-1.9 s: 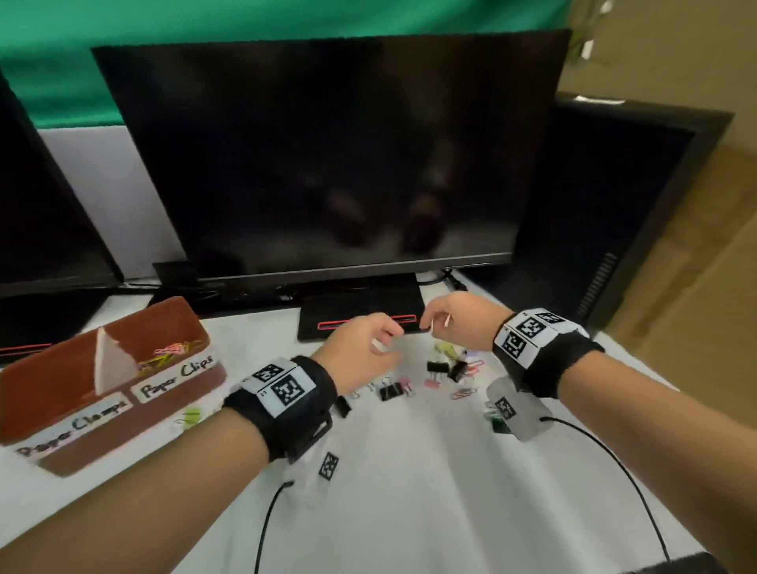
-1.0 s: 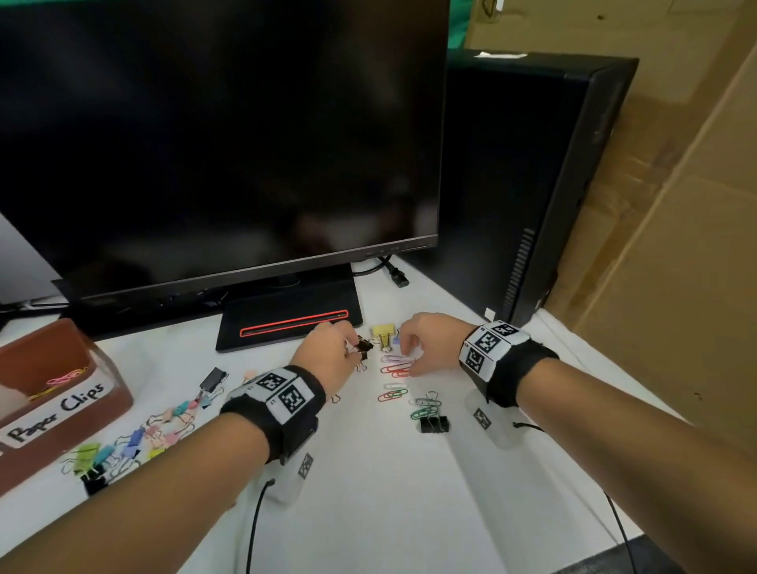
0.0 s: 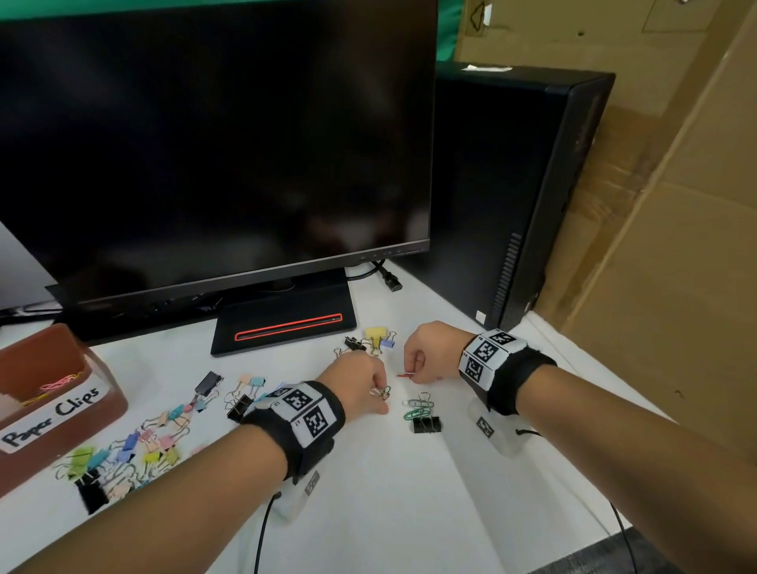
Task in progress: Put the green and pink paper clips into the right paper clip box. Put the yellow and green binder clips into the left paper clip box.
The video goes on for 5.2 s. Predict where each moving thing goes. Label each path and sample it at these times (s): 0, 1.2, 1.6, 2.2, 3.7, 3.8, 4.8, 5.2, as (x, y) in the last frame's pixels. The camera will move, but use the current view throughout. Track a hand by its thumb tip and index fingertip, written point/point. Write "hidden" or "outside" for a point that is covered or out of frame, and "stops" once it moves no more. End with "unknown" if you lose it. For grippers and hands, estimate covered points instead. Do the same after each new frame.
green paper clips: (418, 409) (418, 409) (424, 408) (404, 416) (259, 377) (160, 353) hidden hidden
pink paper clips: (406, 375) (403, 380) (428, 380) (409, 385) (331, 372) (265, 357) hidden hidden
yellow-green binder clip: (79, 460) (79, 460) (79, 460) (79, 460) hidden hidden (105, 446) (101, 459)
large black binder clip: (91, 494) (91, 494) (91, 494) (91, 494) hidden hidden (69, 503) (54, 492)
left hand: (389, 401)/(385, 384) (378, 388)/(381, 380) (415, 408)/(419, 393) (392, 406)/(396, 403) (258, 374)/(263, 371) (157, 356)/(165, 353) (100, 518)/(101, 471) (74, 508)/(79, 469)
right hand: (416, 375)/(408, 374) (403, 376)/(404, 375) (416, 370)/(411, 372) (413, 380)/(410, 377) (332, 368)/(343, 366) (269, 352)/(280, 350) (135, 485)/(124, 432) (149, 461)/(143, 443)

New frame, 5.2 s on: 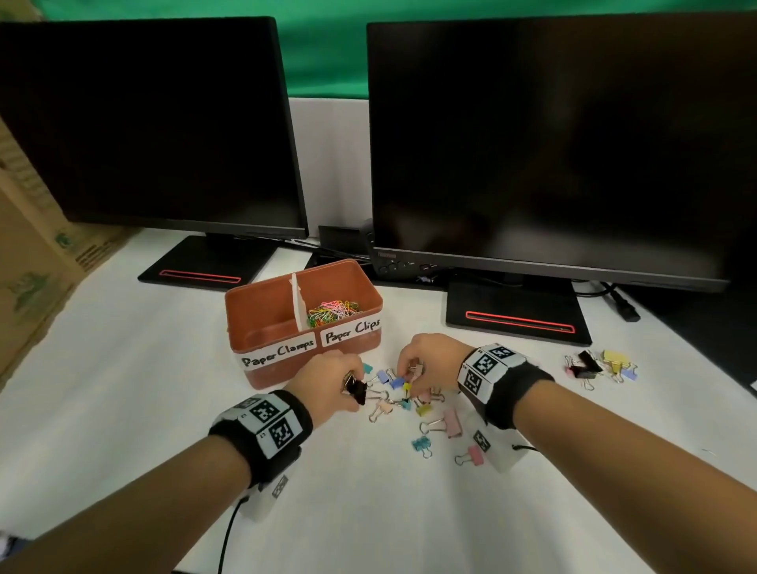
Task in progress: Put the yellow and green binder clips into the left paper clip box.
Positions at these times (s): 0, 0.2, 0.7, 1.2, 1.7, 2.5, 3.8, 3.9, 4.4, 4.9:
yellow-green binder clip: (348, 374) (345, 378) (335, 366) hidden hidden (267, 331) stops
large black binder clip: (356, 388) (364, 390) (362, 392) (369, 395) (369, 395) (369, 395) (370, 384) (350, 357) (252, 330) (252, 330)
left hand: (360, 406)/(362, 378) (352, 399)/(356, 380) (343, 370)/(347, 371) (370, 397)/(360, 375) (362, 387)/(360, 387) (248, 260)/(264, 269) (380, 398)/(381, 373) (360, 373)/(363, 348) (248, 294)/(256, 273) (402, 424)/(395, 361)
right hand: (409, 393)/(398, 376) (410, 391)/(403, 375) (409, 383)/(400, 364) (408, 385)/(405, 376) (406, 388)/(402, 377) (284, 305)/(284, 296) (418, 386)/(415, 380) (400, 365)/(396, 357) (277, 311)/(272, 293) (422, 428)/(410, 372)

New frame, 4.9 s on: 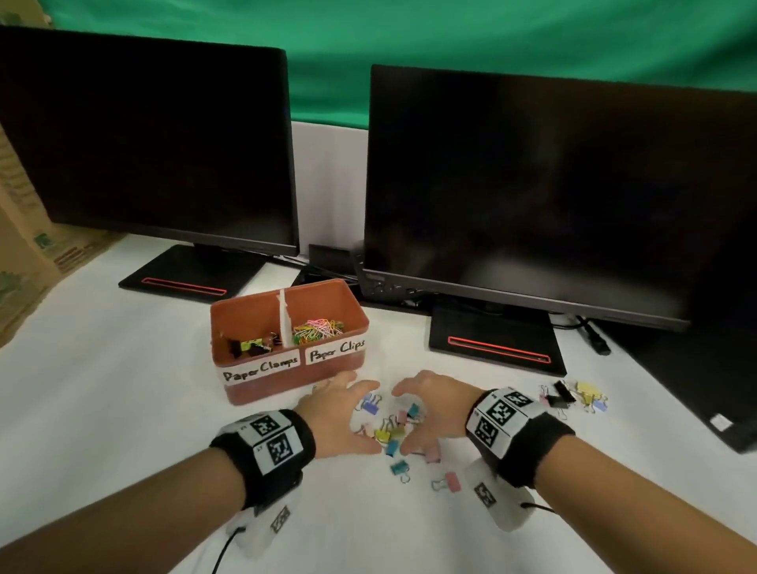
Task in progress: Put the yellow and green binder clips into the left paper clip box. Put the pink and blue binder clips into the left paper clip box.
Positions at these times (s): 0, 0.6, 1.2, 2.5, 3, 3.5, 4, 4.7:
teal binder clip: hidden hidden hidden hidden hidden hidden (414, 431) (384, 441)
left hand: (382, 447)/(378, 383) (363, 426)/(365, 405) (356, 409)/(359, 397) (289, 310)/(298, 309) (371, 450)/(389, 415) (371, 425)/(384, 413) (367, 421)/(371, 419) (362, 421)/(379, 403)
right hand: (401, 452)/(392, 394) (390, 433)/(387, 412) (396, 428)/(392, 412) (328, 338)/(323, 321) (434, 477)/(406, 424) (414, 449)/(402, 421) (416, 442)/(405, 427) (413, 434)/(388, 402)

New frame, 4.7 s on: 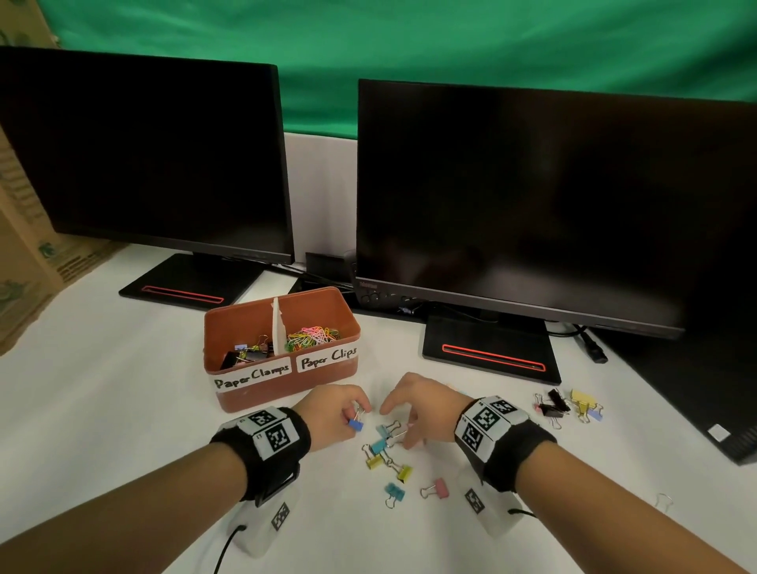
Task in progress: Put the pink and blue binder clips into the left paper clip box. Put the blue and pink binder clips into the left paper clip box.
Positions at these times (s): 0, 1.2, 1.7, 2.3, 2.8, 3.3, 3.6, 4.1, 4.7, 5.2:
blue binder clip: (355, 425) (257, 320) hidden hidden hidden hidden hidden hidden hidden hidden
teal binder clip: (378, 446) (378, 446) (378, 446) (374, 446) (368, 444) (386, 455) (395, 475) (405, 481) (377, 455) hidden
black binder clip: hidden hidden hidden hidden hidden (458, 428) (457, 426) (443, 426) (441, 414) (264, 306)
left hand: (353, 429)/(370, 411) (262, 330)/(267, 304) (334, 383)/(345, 356) (380, 470)/(384, 443) (383, 467)/(376, 450) (398, 472)/(401, 470) (405, 485)/(417, 463) (415, 493)/(420, 480) (390, 470)/(392, 467) (239, 301)/(246, 305)
right hand: (403, 442)/(379, 410) (284, 330)/(279, 317) (361, 411)/(365, 389) (421, 462)/(411, 452) (435, 484)/(423, 473) (470, 429)/(464, 417) (471, 440)/(449, 397) (451, 437)/(451, 423) (438, 424)/(438, 414) (253, 322)/(273, 314)

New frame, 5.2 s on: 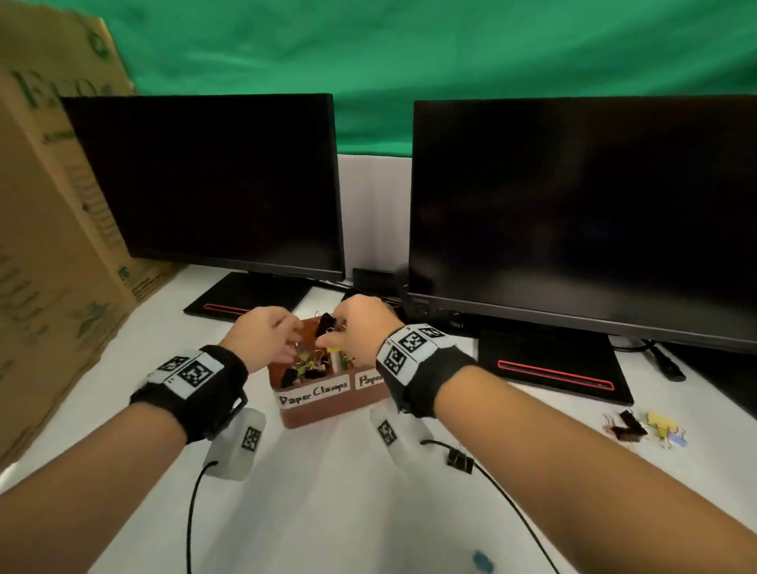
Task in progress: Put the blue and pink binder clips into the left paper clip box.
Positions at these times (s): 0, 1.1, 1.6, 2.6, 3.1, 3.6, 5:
teal binder clip: (483, 561) (472, 511) (516, 445) (515, 442) (500, 432) hidden hidden
lavender-blue binder clip: hidden hidden (553, 430) (543, 415) (549, 404) (332, 318) hidden
left hand: (300, 320)/(306, 323) (483, 524)/(487, 513) (515, 431)/(522, 396) (517, 447)/(531, 427) (506, 440)/(509, 426) (306, 326)/(303, 332) (582, 471)/(583, 450)
right hand: (317, 341)/(332, 332) (527, 457)/(518, 443) (552, 442)/(542, 426) (534, 430)/(532, 415) (537, 418)/(536, 406) (321, 326)/(324, 318) (620, 447)/(610, 426)

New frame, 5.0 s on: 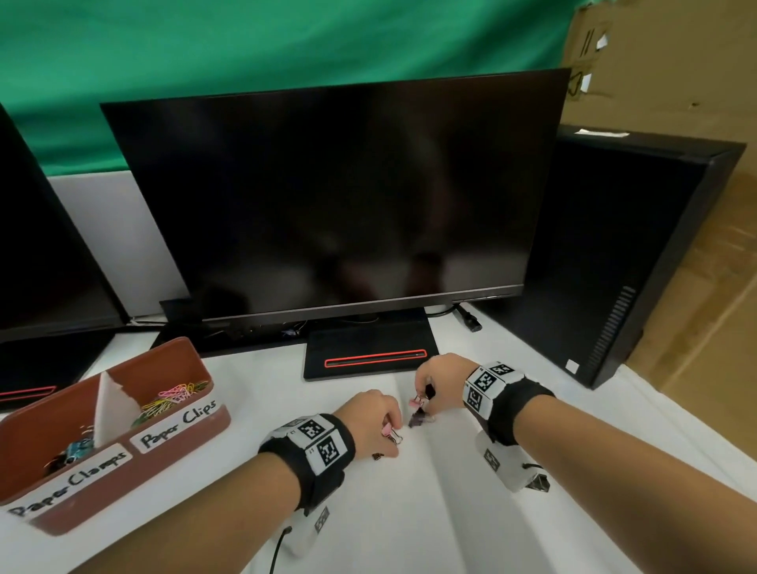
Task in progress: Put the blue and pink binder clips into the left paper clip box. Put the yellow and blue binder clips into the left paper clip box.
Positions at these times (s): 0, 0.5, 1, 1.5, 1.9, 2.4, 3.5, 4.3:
yellow binder clip: (457, 378) (457, 378) (457, 378) (457, 378) (457, 378) (457, 378) (457, 387) (380, 396)
light blue binder clip: (474, 384) (474, 384) (474, 384) (474, 384) (474, 384) (474, 384) (474, 386) (453, 390)
black binder clip: (538, 483) (538, 483) (538, 483) (538, 483) (538, 483) (538, 483) (485, 376) hidden
left hand: (397, 447)/(399, 426) (377, 449)/(377, 438) (351, 456)/(359, 444) (60, 411)/(66, 403) (41, 356)/(77, 362) (392, 421)/(388, 379) (452, 396)/(458, 381) (389, 403)/(381, 407)
right hand: (426, 412)/(420, 394) (408, 410)/(399, 408) (410, 466)/(399, 450) (122, 422)/(120, 413) (82, 424)/(92, 387) (494, 498)/(472, 436) (474, 384)/(475, 383) (451, 397)/(451, 391)

